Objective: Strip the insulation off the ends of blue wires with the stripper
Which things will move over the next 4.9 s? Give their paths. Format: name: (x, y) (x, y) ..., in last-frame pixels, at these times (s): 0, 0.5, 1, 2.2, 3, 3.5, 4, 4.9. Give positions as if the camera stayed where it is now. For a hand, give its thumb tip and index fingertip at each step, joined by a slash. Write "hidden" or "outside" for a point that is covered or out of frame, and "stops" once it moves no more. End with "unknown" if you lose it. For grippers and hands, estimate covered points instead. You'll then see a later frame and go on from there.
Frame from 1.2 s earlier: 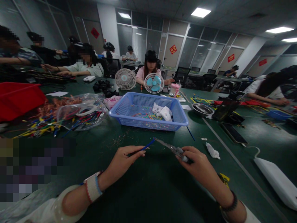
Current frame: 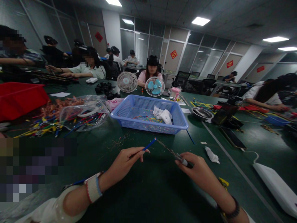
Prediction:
long blue wire: (133, 155) (105, 170) (105, 170) (105, 170) (98, 172) (96, 173) (99, 172) (101, 173)
gray-handled wire stripper: (178, 157) (178, 157) (178, 158) (179, 158) (179, 158) (178, 156) (183, 149) (171, 154)
left hand: (143, 151)/(148, 153) (143, 152)/(147, 152) (143, 152)/(147, 152) (144, 154)/(147, 150) (143, 150)/(147, 158) (143, 151)/(146, 156) (145, 153)/(147, 163) (148, 159)/(150, 170)
right hand: (177, 162)/(178, 165) (178, 163)/(178, 166) (177, 163)/(178, 167) (179, 164)/(179, 167) (179, 161)/(179, 166) (180, 161)/(179, 164) (186, 157)/(185, 154) (181, 159)/(177, 151)

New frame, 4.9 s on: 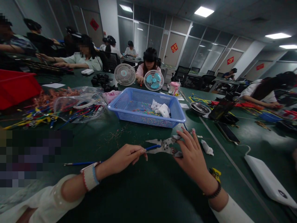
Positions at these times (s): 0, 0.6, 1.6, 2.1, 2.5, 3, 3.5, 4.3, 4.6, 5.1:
long blue wire: (97, 162) (96, 162) (97, 163) (79, 163) (78, 164) (80, 164) stops
left hand: (145, 150)/(147, 160) (146, 150)/(146, 159) (146, 149)/(147, 158) (146, 150)/(147, 161) (146, 152)/(148, 163) (147, 155)/(149, 162) (147, 155)/(148, 164) (147, 155)/(148, 164) (147, 155)/(148, 163) (148, 158)/(148, 164)
right hand: (177, 151)/(174, 142) (175, 151)/(174, 143) (175, 153)/(173, 147) (179, 151)/(174, 146) (179, 151)/(175, 150) (180, 152)/(176, 148) (178, 150)/(176, 145) (179, 148)/(174, 141) (180, 147)/(174, 137) (181, 149)/(172, 137)

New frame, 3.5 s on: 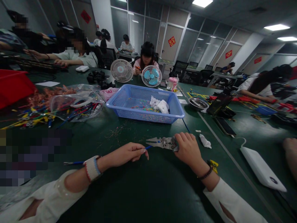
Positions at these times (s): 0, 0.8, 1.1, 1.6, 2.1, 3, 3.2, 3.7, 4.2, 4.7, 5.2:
long blue wire: (82, 162) (82, 163) (81, 164) (83, 163) (82, 165) (83, 163) (83, 163) (84, 163) (84, 162) (84, 163) (94, 159)
gray-handled wire stripper: (168, 143) (169, 143) (169, 142) (168, 141) (169, 145) (170, 145) (170, 145) (170, 146) (169, 146) (169, 149) (168, 152)
left hand: (147, 150)/(148, 158) (147, 150)/(149, 158) (147, 151)/(149, 158) (149, 153)/(149, 159) (149, 156)/(149, 163) (149, 156)/(150, 162) (149, 155)/(150, 162) (149, 156)/(150, 163) (149, 156)/(150, 162) (149, 157)/(147, 162) (149, 159)/(148, 168)
right hand: (177, 144)/(175, 140) (178, 142)/(174, 136) (179, 141)/(174, 132) (180, 144)/(172, 132) (181, 141)/(170, 131) (182, 141)/(171, 133) (182, 141)/(171, 132) (181, 141)/(172, 135) (179, 146)/(171, 139) (179, 146)/(168, 135) (178, 151)/(162, 138)

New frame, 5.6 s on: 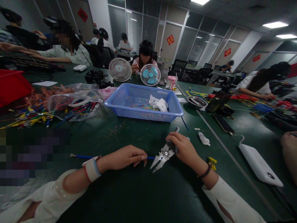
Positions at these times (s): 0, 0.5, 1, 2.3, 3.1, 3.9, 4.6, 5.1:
long blue wire: (92, 157) (87, 158) (98, 157) (142, 182) (141, 186) (140, 190) (140, 180) (141, 179)
gray-handled wire stripper: (167, 152) (171, 148) (170, 138) (164, 130) (160, 134) (162, 135) (173, 132) (177, 120)
left hand: (147, 157)/(147, 166) (147, 156)/(146, 166) (149, 146)/(151, 153) (156, 153)/(155, 149) (153, 159)/(150, 154) (154, 162)/(154, 158) (152, 154)/(154, 150) (153, 156)/(154, 152)
right hand: (176, 146)/(166, 139) (179, 139)/(172, 136) (178, 137)/(174, 126) (170, 133)/(170, 124) (163, 142)/(162, 127) (171, 139)/(166, 130) (173, 136)/(168, 130) (172, 124)/(169, 124)

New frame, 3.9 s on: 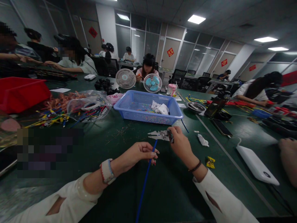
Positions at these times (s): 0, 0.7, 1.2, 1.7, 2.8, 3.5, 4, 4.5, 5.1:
long blue wire: (146, 179) (145, 171) (146, 170) (146, 170) (140, 175) (137, 173) (137, 172) (134, 174) (131, 172)
gray-handled wire stripper: (164, 136) (174, 132) (177, 121) (175, 121) (170, 129) (175, 128) (171, 131) (171, 132) (171, 135)
left hand: (158, 156)/(158, 153) (156, 148)/(157, 147) (157, 150)/(158, 148) (157, 150)/(158, 148) (154, 145)/(157, 144) (152, 142)/(154, 142) (151, 143)/(155, 142) (151, 141)/(156, 138) (151, 140)/(155, 138)
right hand: (172, 139)/(167, 131) (174, 136)/(169, 131) (173, 125)/(170, 126) (175, 123)/(170, 122) (177, 132)/(173, 121) (181, 132)/(178, 122) (175, 136)/(170, 127) (175, 136)/(170, 129) (172, 137)/(171, 137)

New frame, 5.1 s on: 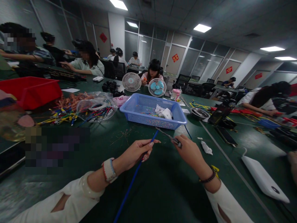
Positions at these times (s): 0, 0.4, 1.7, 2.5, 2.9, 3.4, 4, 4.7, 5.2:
long blue wire: (135, 175) (127, 175) (125, 178) (123, 181) (127, 179) (128, 180) (127, 182) (131, 175) (134, 172)
gray-handled wire stripper: (174, 141) (172, 144) (179, 135) (173, 139) (174, 138) (175, 138) (174, 139) (172, 140) (180, 136)
left hand: (156, 144)/(159, 142) (154, 145)/(159, 145) (155, 145)/(161, 149) (156, 150)/(162, 154) (157, 152)/(164, 152) (157, 151)/(163, 151) (157, 153)/(163, 151) (157, 153)/(162, 152) (156, 146)/(160, 149)
right hand: (175, 142)/(174, 142) (170, 151)/(175, 156) (185, 136)/(182, 125) (182, 138)/(176, 125) (183, 139)/(176, 125) (184, 137)/(178, 126) (183, 137)/(178, 130) (183, 141)/(176, 129) (182, 139)/(180, 127)

